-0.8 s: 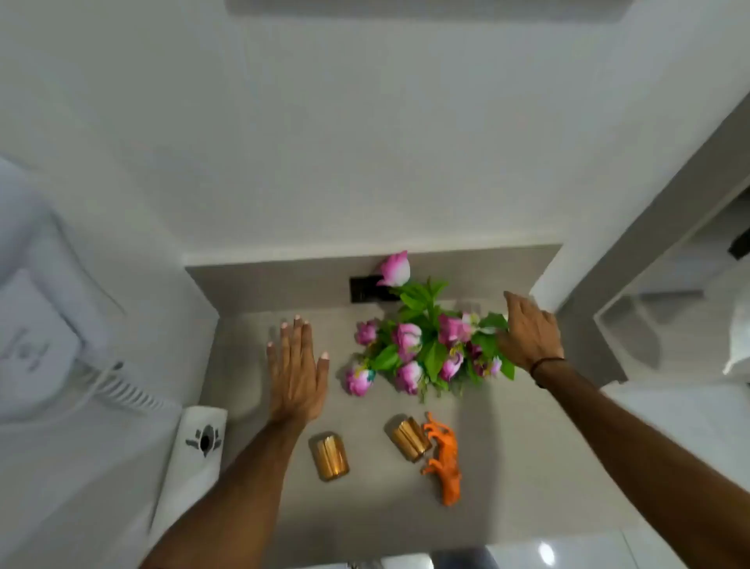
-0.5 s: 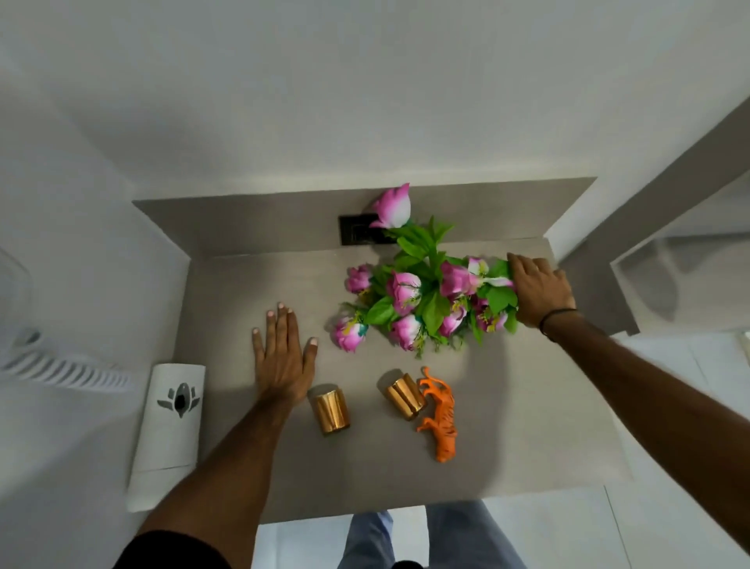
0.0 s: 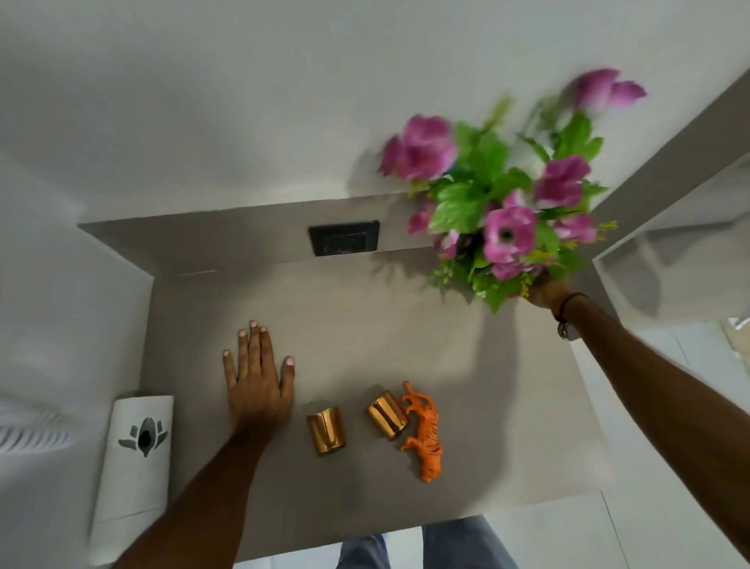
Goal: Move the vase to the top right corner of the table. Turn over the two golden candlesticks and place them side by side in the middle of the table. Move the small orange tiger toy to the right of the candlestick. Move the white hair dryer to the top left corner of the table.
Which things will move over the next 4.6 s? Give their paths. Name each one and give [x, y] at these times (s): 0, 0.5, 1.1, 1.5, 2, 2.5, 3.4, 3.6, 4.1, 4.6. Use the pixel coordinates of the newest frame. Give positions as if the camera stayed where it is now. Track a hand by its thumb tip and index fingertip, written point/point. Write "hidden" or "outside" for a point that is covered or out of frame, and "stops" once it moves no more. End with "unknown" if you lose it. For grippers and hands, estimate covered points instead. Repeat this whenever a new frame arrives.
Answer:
vase of pink flowers: [510, 211] [542, 214] [530, 222] stops
golden candle holder: [326, 429] [326, 429] [339, 422] [315, 326] stops
golden candle holder: [388, 414] [388, 414] [387, 416] [380, 311] stops
orange tiger toy: [424, 433] [424, 433] [424, 433] [424, 433] [424, 433] [455, 361] [452, 332] stops
white air freshener dispenser: [134, 475] [134, 475] [134, 475] [134, 475] [134, 475] [134, 475] [139, 467] [186, 461] [192, 392] [166, 324]
left hand: [287, 359]/[260, 331] [288, 360]/[261, 334] [350, 410]/[325, 428] [324, 339]/[308, 323] [324, 418]/[292, 380] [322, 421]/[290, 382] [179, 477]/[113, 473] [215, 443]/[166, 443] [236, 412]/[174, 392] [185, 357]/[159, 341]
right hand: [521, 291]/[530, 281] [506, 330]/[521, 306] [372, 427]/[392, 402] [366, 331]/[388, 303] [415, 393]/[444, 378] [441, 362]/[455, 363] [349, 428]/[362, 373] [349, 426]/[364, 372] [347, 423]/[361, 373] [216, 340]/[201, 313]

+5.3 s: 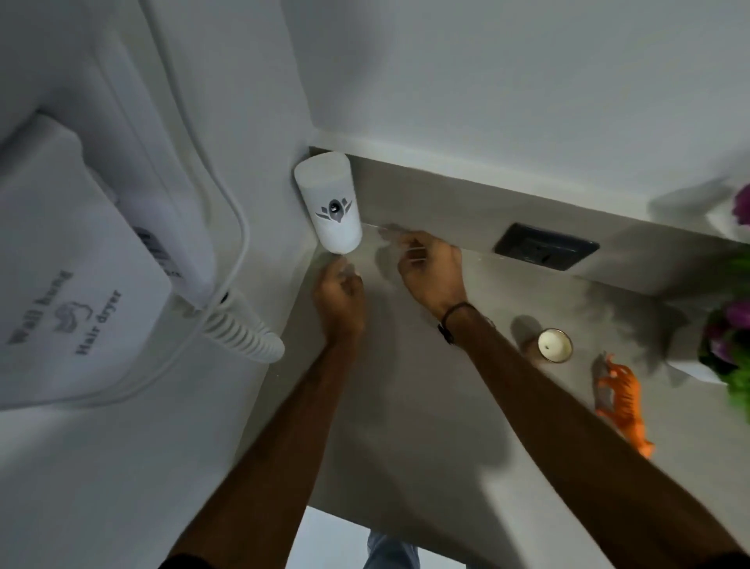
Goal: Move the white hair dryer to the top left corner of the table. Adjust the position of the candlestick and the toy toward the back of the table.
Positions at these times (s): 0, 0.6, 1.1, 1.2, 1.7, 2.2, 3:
vase of pink flowers: [723, 328] [723, 328] [723, 328] [723, 328] [723, 328] [723, 328] outside
golden candle holder: [478, 322] [484, 314] [494, 260] stops
golden candle holder: [550, 346] [552, 332] [565, 277] stops
orange tiger toy: [625, 404] [625, 404] [625, 404] [625, 404] [617, 390] [609, 312] [616, 325]
left hand: [351, 279]/[346, 265] [488, 334]/[475, 305] [504, 277]/[485, 253] [505, 278]/[486, 253] [495, 378]/[467, 329] stops
right hand: [409, 258]/[397, 241] [541, 346]/[564, 328] [550, 287]/[578, 281] [546, 286]/[576, 280] [618, 394]/[640, 383] [607, 309]/[618, 316] [686, 366]/[732, 386]

